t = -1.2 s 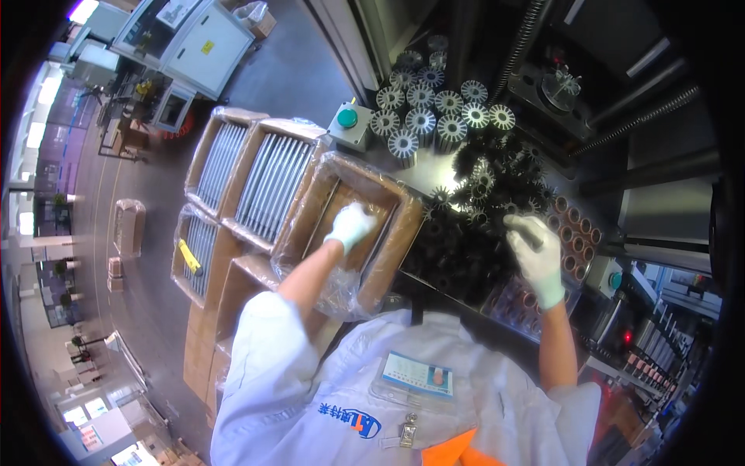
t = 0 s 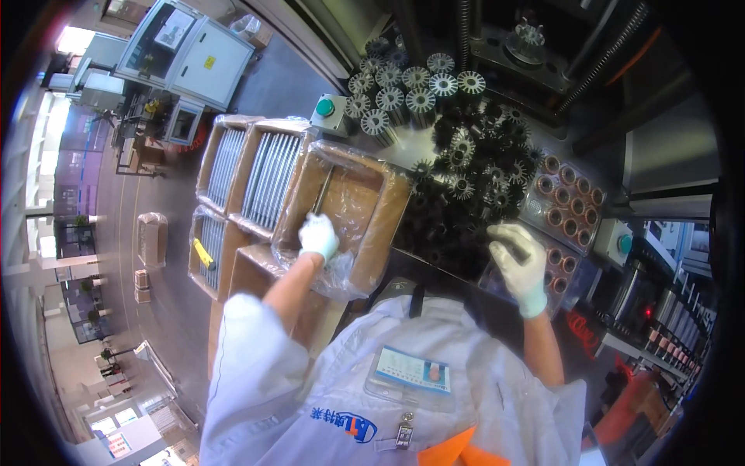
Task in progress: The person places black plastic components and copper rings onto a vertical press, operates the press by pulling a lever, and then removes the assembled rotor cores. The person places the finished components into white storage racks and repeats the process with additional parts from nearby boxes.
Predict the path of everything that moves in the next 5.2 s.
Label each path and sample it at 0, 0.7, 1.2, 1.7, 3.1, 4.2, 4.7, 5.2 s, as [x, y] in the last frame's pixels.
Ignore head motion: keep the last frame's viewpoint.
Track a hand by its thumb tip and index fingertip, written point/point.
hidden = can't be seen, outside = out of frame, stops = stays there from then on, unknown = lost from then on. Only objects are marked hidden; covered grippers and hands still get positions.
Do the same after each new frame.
steel shaft: [321, 196] [335, 204] [346, 224] [319, 176] outside hidden outside hidden
black plastic rotor component: [511, 248] [507, 249] [537, 181] [533, 30] [530, 35] [530, 35] [530, 35] hidden
copper commutator ring: hidden hidden hidden hidden hidden hidden [519, 236] [382, 288]
left hand: [328, 234]/[320, 222] [341, 231]/[321, 209] [334, 206]/[339, 204] [325, 198]/[328, 180] outside [508, 278]/[516, 266] [526, 278]/[524, 268] [384, 299]/[386, 290]
right hand: [494, 247]/[492, 232] [488, 248]/[486, 235] [522, 178]/[521, 159] [544, 35]/[543, 23] [575, 173]/[575, 147] [607, 268]/[617, 250] [578, 275]/[582, 259] [367, 212]/[360, 206]

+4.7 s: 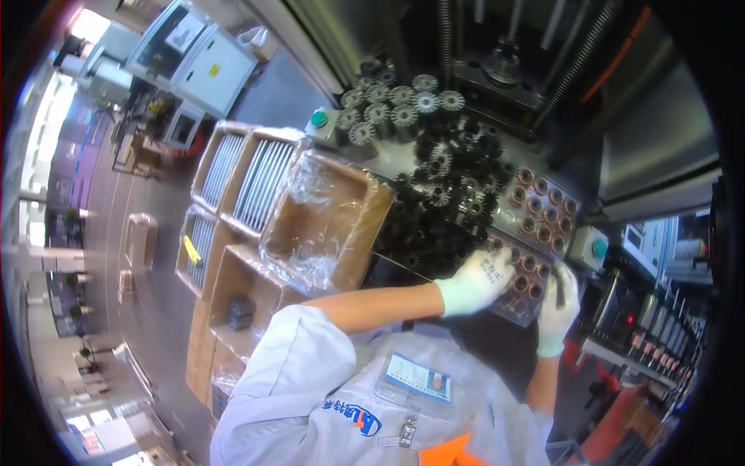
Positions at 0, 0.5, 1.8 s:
copper commutator ring: [495, 245] [362, 287] [338, 296]
small bunch of steel shafts: hidden [339, 234] [322, 235]
left hand: [502, 284]/[500, 275] [363, 297]/[366, 289] [340, 302]/[333, 294]
right hand: [552, 280]/[556, 264] [352, 217]/[346, 212] [345, 218]/[332, 216]

